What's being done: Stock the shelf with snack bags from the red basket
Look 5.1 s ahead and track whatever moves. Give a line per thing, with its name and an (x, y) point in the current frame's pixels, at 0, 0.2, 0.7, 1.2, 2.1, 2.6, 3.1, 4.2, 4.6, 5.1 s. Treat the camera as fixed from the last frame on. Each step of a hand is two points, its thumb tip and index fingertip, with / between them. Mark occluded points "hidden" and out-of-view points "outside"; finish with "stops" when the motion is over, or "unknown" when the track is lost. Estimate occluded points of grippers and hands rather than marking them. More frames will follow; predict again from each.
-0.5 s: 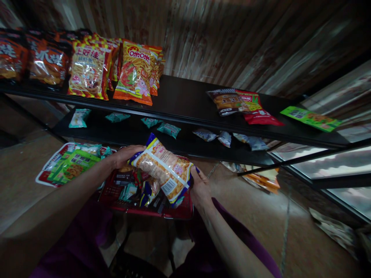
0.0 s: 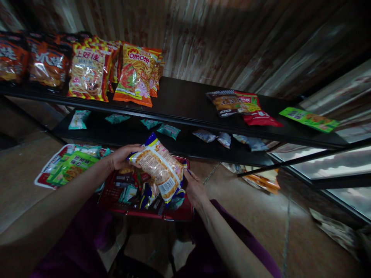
yellow snack bag with blue edges: (159, 168) (156, 169) (156, 167) (159, 172) (164, 174) (159, 171) (163, 175) (170, 174) (170, 170) (164, 162)
left hand: (144, 150)/(146, 148) (144, 152)/(145, 150) (148, 152)/(148, 152) (151, 154)/(152, 155) (153, 152)/(156, 157) (158, 152)/(158, 153) (160, 157)/(164, 157) (165, 170)/(166, 167) (162, 172)/(163, 163) (156, 166)/(159, 159)
right hand: (183, 168)/(180, 169) (181, 170)/(186, 161) (167, 181)/(166, 164) (159, 194)/(167, 163) (170, 183)/(168, 170) (170, 175)/(166, 165) (173, 168)/(168, 163) (182, 160)/(173, 165) (182, 158)/(169, 162) (174, 176)/(176, 158)

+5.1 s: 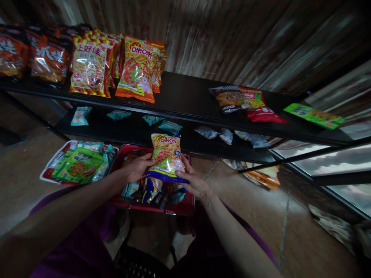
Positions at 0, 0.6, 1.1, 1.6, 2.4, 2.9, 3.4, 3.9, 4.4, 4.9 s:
yellow snack bag with blue edges: (166, 158) (165, 159) (171, 162) (177, 156) (177, 143) (213, 90) (202, 59) (190, 62) (187, 65) (186, 65)
left hand: (159, 162)/(162, 155) (161, 160)/(161, 154) (164, 170)/(165, 151) (168, 171)/(163, 146) (163, 154)/(163, 139) (196, 98)/(186, 84) (193, 65)/(182, 59) (183, 72)/(174, 63) (185, 72)/(174, 67) (185, 73)/(174, 70)
right hand: (177, 172)/(178, 154) (175, 182)/(178, 154) (176, 172)/(174, 159) (179, 171)/(179, 156) (176, 166)/(181, 146) (208, 117)/(226, 102) (202, 73)/(212, 65) (189, 74)/(197, 68) (187, 72)/(192, 69) (187, 73)/(192, 70)

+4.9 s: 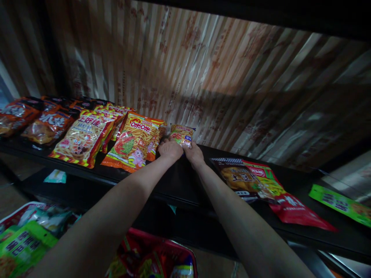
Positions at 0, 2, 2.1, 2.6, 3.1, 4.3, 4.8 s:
yellow snack bag with blue edges: (183, 272) outside outside outside outside outside outside
left hand: (182, 144)/(171, 139) outside outside outside/(81, 274) outside outside outside
right hand: (184, 144)/(188, 140) outside outside outside outside outside outside

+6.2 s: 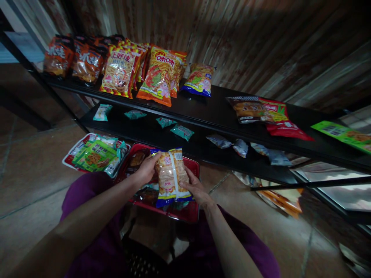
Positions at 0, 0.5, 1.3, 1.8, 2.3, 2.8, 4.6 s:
yellow snack bag with blue edges: (172, 177) (167, 166) (175, 180) (171, 195) (172, 168) (170, 156) (160, 163)
right hand: (181, 183)/(181, 166) (185, 176)/(184, 172) (195, 168)/(192, 167) (186, 171)/(183, 171) (193, 167)/(186, 164) (180, 177)/(176, 173) (171, 183)/(169, 181)

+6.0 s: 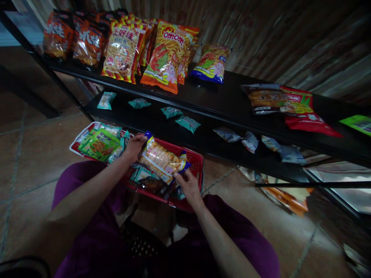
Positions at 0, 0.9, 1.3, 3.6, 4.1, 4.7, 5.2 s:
yellow snack bag with blue edges: (162, 160) (170, 162) (172, 164) (162, 170) (164, 173) (176, 163) (177, 162)
right hand: (175, 173)/(176, 168) (196, 165)/(192, 172) (198, 163)/(195, 165) (167, 214)/(170, 170) (168, 192)/(167, 174) (178, 180)/(187, 161) (188, 170)/(184, 163)

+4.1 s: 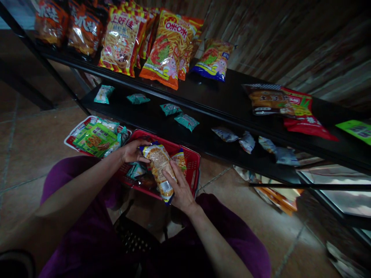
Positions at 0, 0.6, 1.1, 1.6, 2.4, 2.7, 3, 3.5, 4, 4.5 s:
yellow snack bag with blue edges: (161, 170) (174, 161) (175, 159) (177, 158) (169, 161) (171, 161) (174, 158) (173, 157) (169, 153) (168, 152)
right hand: (164, 189)/(164, 171) (175, 178)/(185, 159) (186, 168)/(181, 161) (189, 166)/(183, 160) (178, 168)/(173, 163) (179, 168)/(176, 162) (181, 165)/(177, 160) (183, 164)/(178, 160) stops

